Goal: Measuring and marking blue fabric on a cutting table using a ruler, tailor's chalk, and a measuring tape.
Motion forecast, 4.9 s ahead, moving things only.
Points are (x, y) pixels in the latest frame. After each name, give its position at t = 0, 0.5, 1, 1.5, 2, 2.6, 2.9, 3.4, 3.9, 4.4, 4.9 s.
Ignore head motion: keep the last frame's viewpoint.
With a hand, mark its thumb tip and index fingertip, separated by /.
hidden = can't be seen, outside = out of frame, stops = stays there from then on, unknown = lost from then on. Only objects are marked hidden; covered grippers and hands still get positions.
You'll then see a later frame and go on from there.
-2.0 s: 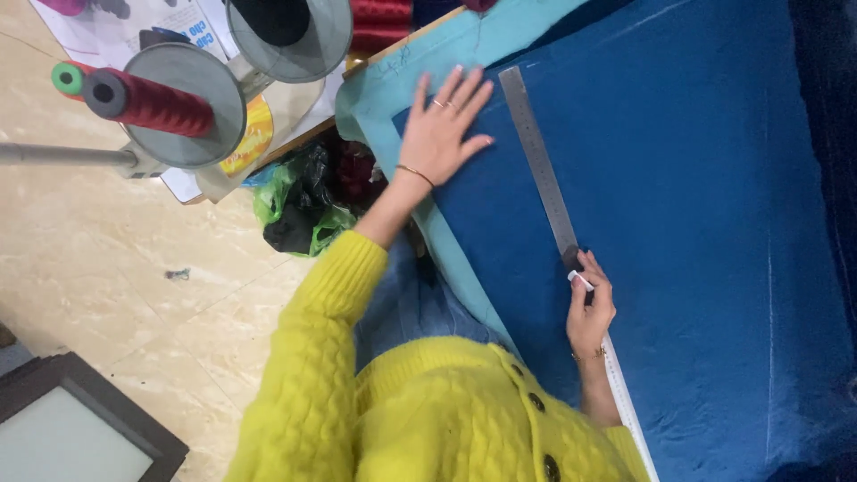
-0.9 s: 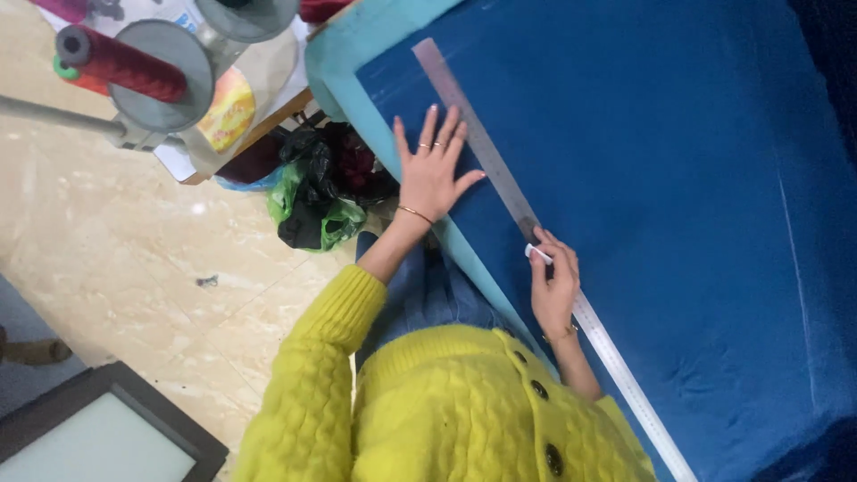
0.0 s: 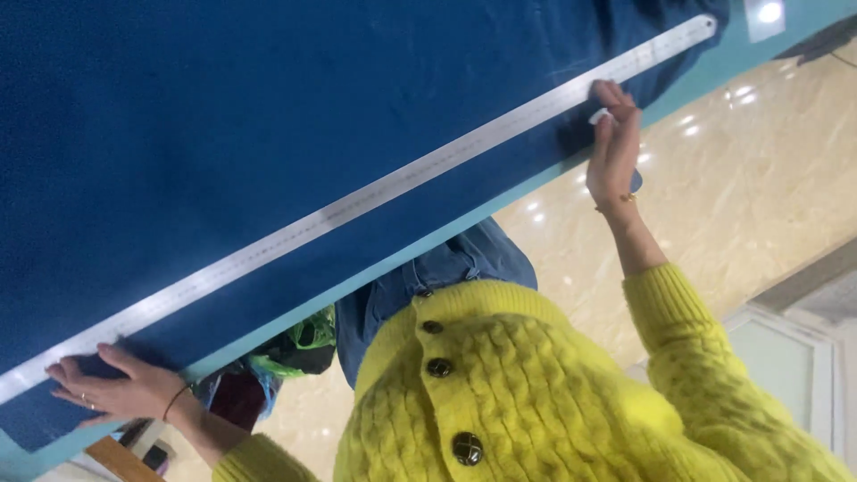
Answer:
long steel ruler: (362, 202) (387, 189) (381, 198) (293, 223) (181, 304) (155, 315) (158, 313) (146, 327) (269, 245) (330, 202) (316, 128)
white tailor's chalk: (600, 116) (595, 123) (600, 123) (295, 157) outside outside outside (95, 310) (277, 237) (525, 123) (543, 46)
left hand: (101, 346)/(56, 363) (104, 333)/(63, 343) (97, 332)/(62, 346) (93, 313)/(28, 361) (110, 315)/(19, 359) (117, 310)/(36, 349) (120, 308)/(39, 348) (110, 325)/(18, 359) (250, 264)/(193, 245) (222, 263)/(183, 257) (146, 180)/(113, 188)
right hand: (609, 118)/(601, 97) (598, 120)/(592, 97) (606, 122)/(597, 99) (291, 163)/(292, 157) outside outside outside (96, 317)/(98, 306) (267, 241)/(274, 233) (511, 129)/(516, 118) (544, 46)/(538, 45)

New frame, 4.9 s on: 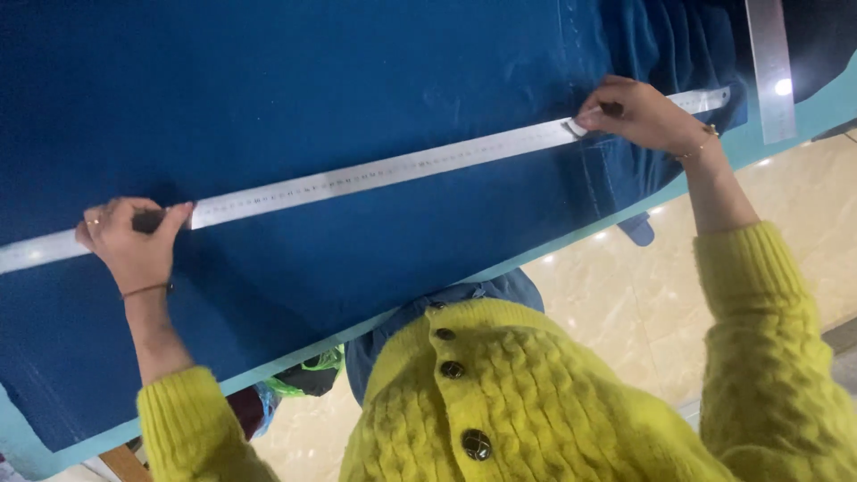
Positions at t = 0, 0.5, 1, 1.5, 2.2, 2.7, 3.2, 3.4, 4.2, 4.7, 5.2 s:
long steel ruler: (362, 177) (322, 201) (278, 207) (242, 233) (254, 240) (246, 214) (300, 145) (267, 165) (130, 196) (130, 196) (147, 191)
white tailor's chalk: (580, 123) (535, 98) (442, 39) (377, 115) (374, 115) (442, 101) (587, 62) (316, 69) outside outside (88, 137)
left hand: (191, 209)/(159, 215) (150, 288)/(118, 307) (131, 328)/(96, 354) (115, 383)/(78, 419) (133, 422)/(104, 470) (58, 363)/outside (56, 184)/outside (38, 182)/outside (35, 182)/outside (41, 182)/outside (40, 182)/outside
right hand: (582, 124)/(575, 120) (531, 100)/(529, 93) (436, 43)/(439, 36) (369, 113)/(376, 112) (366, 115)/(369, 112) (447, 99)/(435, 85) (587, 59)/(587, 71) (316, 72)/(321, 66) outside outside (87, 142)/(94, 135)

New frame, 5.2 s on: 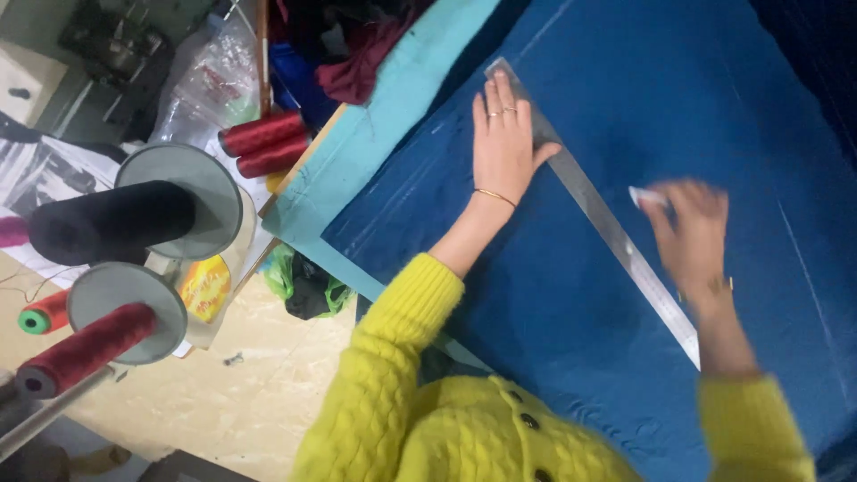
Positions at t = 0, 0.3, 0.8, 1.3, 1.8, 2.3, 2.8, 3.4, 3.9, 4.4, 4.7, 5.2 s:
long steel ruler: (636, 265) (658, 300) (653, 305) (691, 271) (669, 202) (626, 196) (600, 198) (605, 199) (599, 198) (595, 188) (645, 175) (742, 223)
white tailor's chalk: (647, 197) (740, 380) (766, 462) (792, 462) (847, 267) (833, 211) (800, 191) (793, 195) (781, 197) (789, 230) (806, 302) (799, 202)
left hand: (562, 147)/(515, 98) (599, 240)/(597, 200) (623, 255)/(626, 226) (691, 213)/(699, 174) (513, 138)/(433, 90) (377, 187)/(289, 177) (346, 221)/(254, 223) (351, 222)/(247, 222) (341, 220)/(234, 221) (237, 140)/(177, 144) (409, 25)/outside (665, 79)/(628, 2)
right hand: (647, 201)/(646, 196) (745, 377)/(748, 374) (771, 462)/(771, 471) (799, 462)/(789, 458) (856, 272)/(853, 274) (845, 214)/(840, 195) (807, 189)/(815, 176) (801, 193)/(807, 184) (789, 196)/(797, 187) (802, 233)/(804, 217) (817, 311)/(822, 295) (813, 213)/(803, 207)

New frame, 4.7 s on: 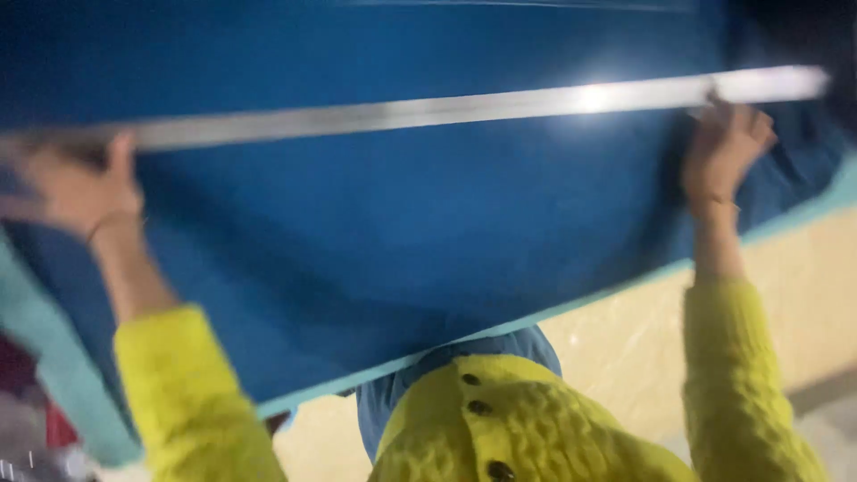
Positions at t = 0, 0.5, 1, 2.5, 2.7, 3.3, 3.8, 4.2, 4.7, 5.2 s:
long steel ruler: (408, 114) (521, 98) (445, 79) (437, 71) (459, 81) (541, 121) (548, 105) (521, 85) (516, 64) (595, 107)
white tailor's chalk: (699, 114) (567, 38) outside outside outside (652, 166) (634, 160) (634, 156) (650, 146) (755, 206)
left hand: (128, 135)/(54, 135) (361, 20)/outside (356, 23)/outside (352, 17)/outside (358, 22)/outside (413, 85)/(362, 30) (239, 152)/(183, 118) (257, 239)/(205, 198) (192, 312)/(140, 305) (475, 159)/(435, 110)
right hand: (713, 116)/(712, 95) (581, 40)/(576, 39) outside outside outside (644, 162)/(647, 160) (627, 160)/(631, 164) (630, 155)/(634, 160) (647, 145)/(654, 144) (748, 201)/(754, 200)

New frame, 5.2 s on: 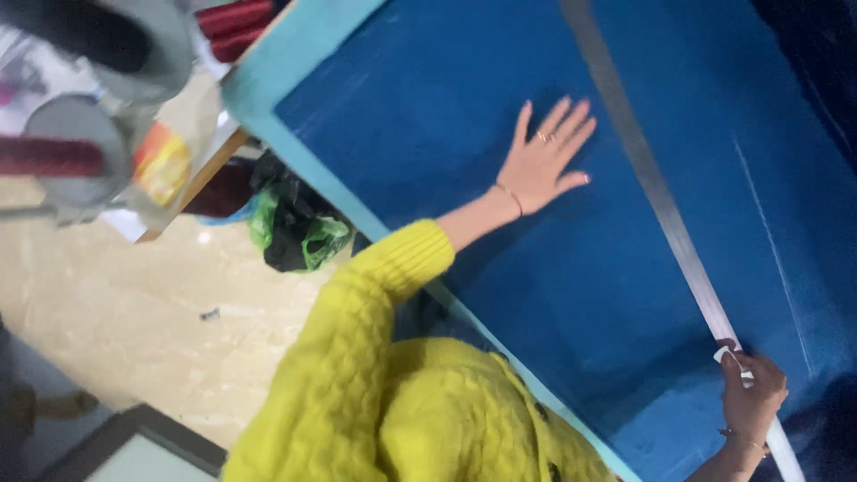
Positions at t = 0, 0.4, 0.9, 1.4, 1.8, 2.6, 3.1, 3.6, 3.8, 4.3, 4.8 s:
long steel ruler: (666, 214) (682, 234) (732, 229) (763, 232) (762, 267) (798, 302) (756, 275) (743, 263) (733, 259) (747, 254) (773, 255)
white tailor's chalk: (728, 359) (746, 404) (790, 403) (848, 432) (806, 426) outside outside outside outside hidden hidden
left hand: (593, 178)/(595, 119) (626, 109)/(600, 52) (695, 69)/(672, 4) (684, 65)/(666, 8) (662, 54)/outside (728, 142)/(724, 99) (740, 286)/(763, 263) (729, 293)/(752, 267) (719, 285)/(744, 261) (732, 274)/(757, 250) (753, 264)/(788, 238)
right hand: (727, 352)/(730, 354) (745, 407)/(744, 404) (799, 406)/(794, 407) (845, 438)/(840, 433) (810, 425)/(808, 423) outside outside outside outside outside unknown

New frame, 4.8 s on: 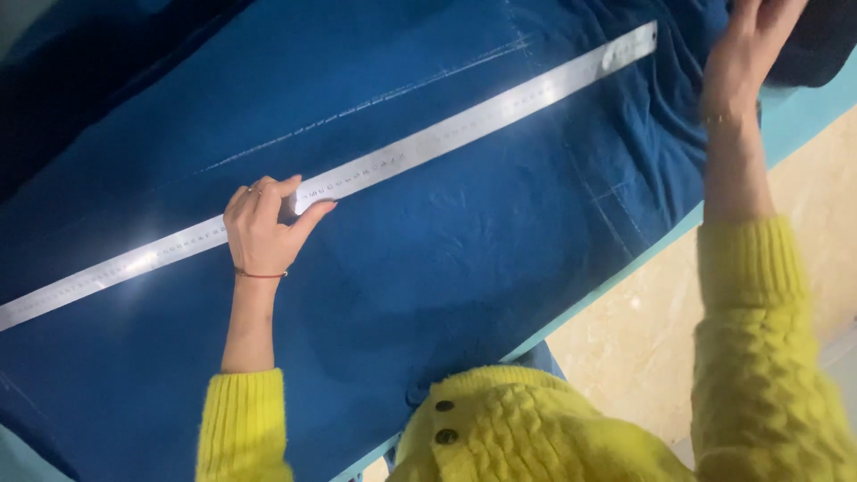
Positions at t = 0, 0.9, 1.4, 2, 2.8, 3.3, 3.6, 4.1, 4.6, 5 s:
long steel ruler: (321, 187) (370, 167) (397, 151) (406, 144) (409, 144) (396, 146) (306, 177) (290, 205) (233, 239) (187, 267)
white tailor's chalk: hidden (611, 73) (560, 108) (563, 101) (558, 105) (559, 100) (554, 96) (575, 97) (450, 34) outside
black fabric bundle: (803, 37) (762, 33) (762, 33) (762, 33) (762, 33) (762, 33) hidden hidden hidden hidden
left hand: (334, 204)/(297, 182) (500, 168)/(491, 112) (517, 157)/(505, 100) (529, 146)/(522, 89) (537, 149)/(522, 89) (413, 179)/(385, 136) (88, 291)/(25, 309) (48, 305)/outside unknown

